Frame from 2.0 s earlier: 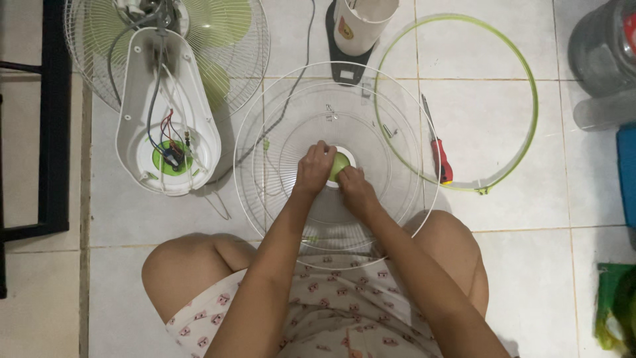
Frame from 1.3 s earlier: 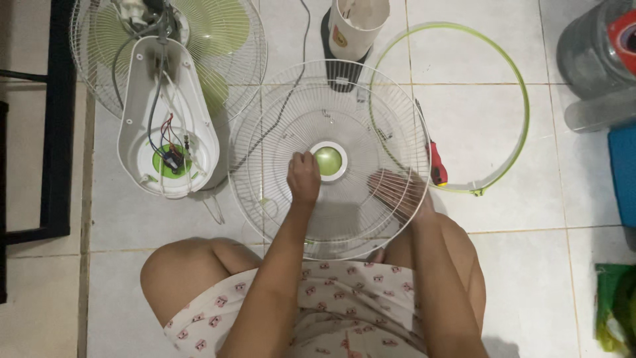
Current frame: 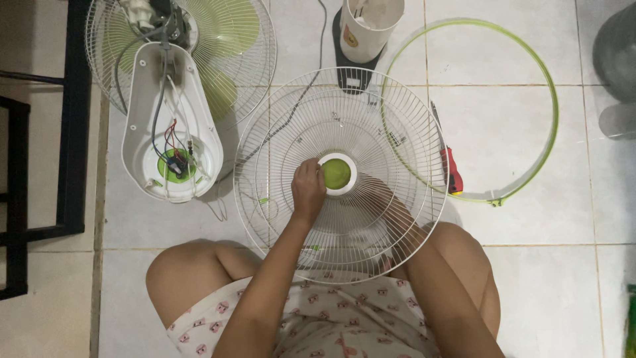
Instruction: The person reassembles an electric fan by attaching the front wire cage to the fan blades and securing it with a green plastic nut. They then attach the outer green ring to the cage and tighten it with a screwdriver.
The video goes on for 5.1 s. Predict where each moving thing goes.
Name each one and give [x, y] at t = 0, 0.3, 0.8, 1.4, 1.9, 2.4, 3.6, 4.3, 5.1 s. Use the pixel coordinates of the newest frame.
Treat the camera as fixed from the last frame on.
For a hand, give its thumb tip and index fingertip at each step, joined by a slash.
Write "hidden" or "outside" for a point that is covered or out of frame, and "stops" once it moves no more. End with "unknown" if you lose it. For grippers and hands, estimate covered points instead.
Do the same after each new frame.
white wire front cage with green hub: [338, 175] [335, 178] [336, 177] [334, 175] [334, 174] [337, 175] [340, 168] [342, 162] [382, 114]
left hand: [320, 169]/[318, 162] [319, 170]/[316, 159] [321, 169]/[318, 163] [321, 168]/[317, 161] [321, 167]/[315, 161] [321, 165]/[320, 160] [323, 163]/[321, 160] [277, 176]/[267, 155] [265, 153]/[253, 115]

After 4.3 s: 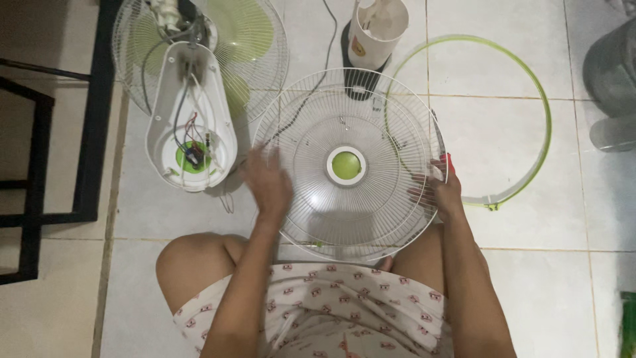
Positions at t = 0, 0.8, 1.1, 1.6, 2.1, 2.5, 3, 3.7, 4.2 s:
white wire front cage with green hub: [347, 165] [393, 123] [373, 122] [381, 110] [394, 72] [361, 106] [401, 147] [490, 127] [480, 117]
green plastic rim ring: [467, 121] [467, 121] [467, 121] [467, 121] [467, 121] [467, 121] [478, 122] [453, 130] [453, 130]
red-handled screwdriver: [445, 156] [445, 156] [445, 156] [444, 152] [366, 169] [362, 173] stops
left hand: [284, 175]/[276, 155] [276, 150]/[266, 114] [261, 154]/[252, 120] [259, 155]/[249, 123] [268, 140]/[252, 104] [258, 160]/[244, 130] [281, 189]/[272, 158] [379, 143]/[367, 116] [382, 122]/[376, 108]
right hand: [431, 178]/[432, 162] [504, 140]/[512, 116] [486, 146]/[485, 135] [434, 161]/[435, 151] [376, 190]/[375, 178] [439, 183]/[443, 170] [461, 180]/[459, 175] [579, 204]/[550, 185] [523, 184]/[531, 171]

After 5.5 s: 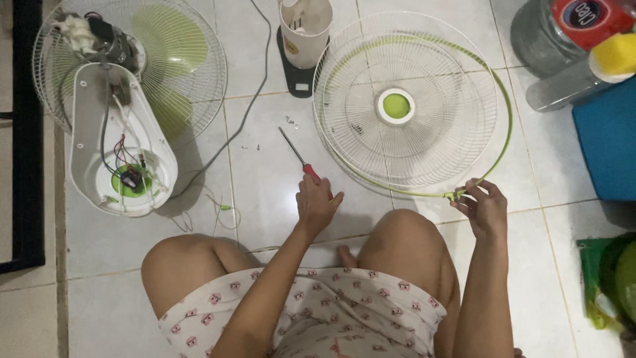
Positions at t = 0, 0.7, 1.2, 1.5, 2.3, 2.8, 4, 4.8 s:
green plastic rim ring: [415, 114] [406, 103] [410, 101] [412, 98] [407, 115] [392, 127] stops
red-handled screwdriver: [308, 169] [277, 166] [323, 168] [331, 163] [342, 184] [314, 180] [324, 180] [361, 206]
left hand: [342, 196]/[327, 190] [284, 183]/[277, 175] [316, 179]/[312, 173] [326, 170]/[331, 164] [333, 193]/[336, 192] [305, 192]/[303, 181] [311, 189]/[312, 177] [322, 195]/[315, 176]
right hand: [469, 181]/[469, 181] [394, 170]/[389, 173] [365, 158]/[354, 167] [363, 156]/[348, 170] [351, 167]/[348, 164] [366, 168]/[355, 162] [346, 180]/[334, 172] [369, 237]/[374, 220]

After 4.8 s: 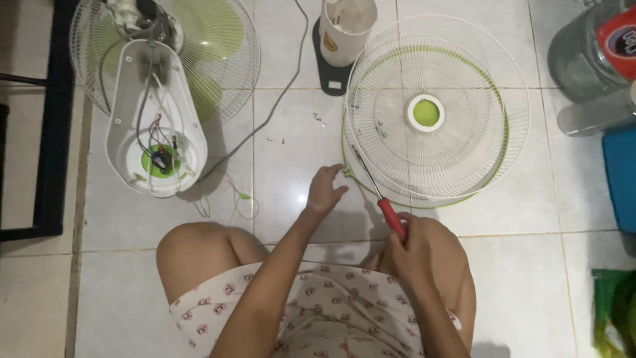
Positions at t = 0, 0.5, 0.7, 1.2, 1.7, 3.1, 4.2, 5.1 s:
green plastic rim ring: [425, 126] [420, 123] [421, 121] [423, 118] stops
red-handled screwdriver: [383, 201] [379, 221] [376, 216] [375, 208] [375, 204] [374, 195] [370, 197] [376, 196]
left hand: [344, 187]/[339, 167] [341, 172]/[337, 162] [341, 161]/[336, 150] [341, 143]/[342, 141] [340, 141]/[341, 136] stops
right hand: [393, 232]/[398, 215] [388, 250]/[391, 228] [386, 246]/[390, 225] [382, 238]/[388, 218] [383, 236]/[391, 217] [386, 230]/[401, 220] [392, 228]/[390, 222] [388, 232]/[400, 222]

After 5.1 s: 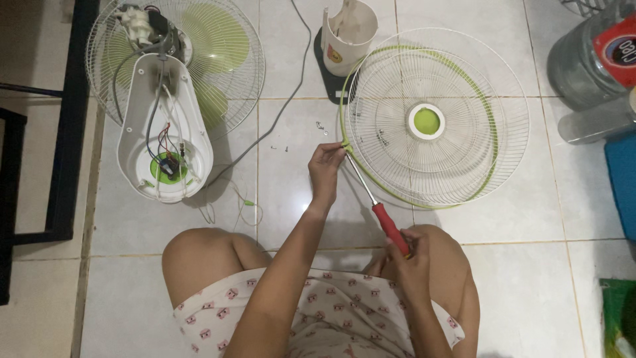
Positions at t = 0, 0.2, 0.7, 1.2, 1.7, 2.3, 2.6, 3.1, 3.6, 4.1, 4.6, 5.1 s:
white wire front cage with green hub: [432, 119] [432, 119] [432, 119] [432, 119] [432, 119] [432, 119] [432, 119] [444, 106] [463, 99] [459, 93] [460, 113] [460, 113]
green plastic rim ring: [419, 127] [418, 127] [418, 127] [419, 127] [418, 123] [430, 129] [441, 134] stops
red-handled screwdriver: [378, 207] [374, 205] [375, 204] [375, 205] [356, 221] [350, 203] stops
white fan body with green blades and rear cage: [166, 92] [166, 92] [166, 92] [166, 92] [166, 92] [166, 92] [166, 92] [166, 92] [166, 92] [166, 92] [166, 92] [185, 89]
bunch of small metal screws: [321, 127] [321, 127] [321, 127] [321, 127] [321, 127] [321, 127] [321, 127] [321, 127] [321, 127] [350, 111] [366, 141] [366, 141]
left hand: [342, 151]/[340, 146] [341, 150]/[337, 144] [340, 149]/[338, 142] [342, 149]/[338, 143] [338, 147]/[336, 142] [357, 170]/[350, 149] [355, 175]/[350, 151] [300, 169]/[288, 152] [326, 150]/[307, 130] [356, 152]/[354, 127] [219, 135]/[201, 108] [208, 150]/[225, 147]
right hand: [390, 241]/[401, 232] [392, 238]/[396, 232] [390, 240]/[399, 232] [388, 240]/[398, 232] [372, 254]/[373, 236] [368, 219]/[367, 203] [388, 198]/[395, 172] [415, 173]/[409, 164] [442, 176]/[432, 165] [443, 174]/[433, 162] [408, 184]/[416, 152] [187, 125]/[226, 78]

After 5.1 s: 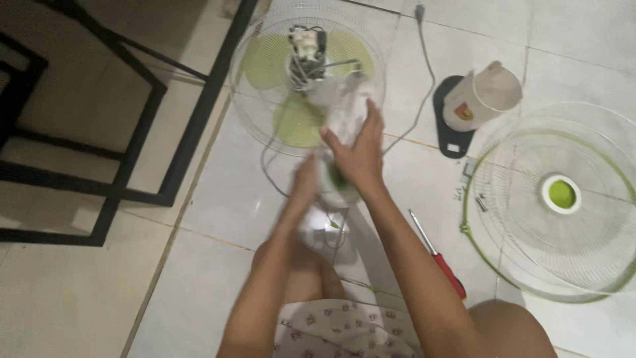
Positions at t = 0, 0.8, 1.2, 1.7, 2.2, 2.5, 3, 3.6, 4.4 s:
white fan body with green blades and rear cage: [323, 99] [342, 74] [345, 69] [351, 98] [344, 145] [348, 153] [350, 146] [351, 144] [391, 137]
left hand: [315, 156]/[326, 157] [273, 137]/[273, 139] [287, 137]/[280, 146] [251, 152]/[240, 156] [351, 96]/[315, 77] [400, 101]/[378, 97] [406, 82]/[372, 74] [371, 41]/[341, 51] [275, 161]/[276, 148]
right hand: [327, 133]/[373, 101] [352, 100]/[365, 88] [349, 67]/[366, 57] [357, 94]/[383, 79] [365, 140]/[335, 134] [372, 139]/[361, 117] [387, 128]/[368, 122] [376, 147]/[368, 153] [509, 162]/[515, 154]

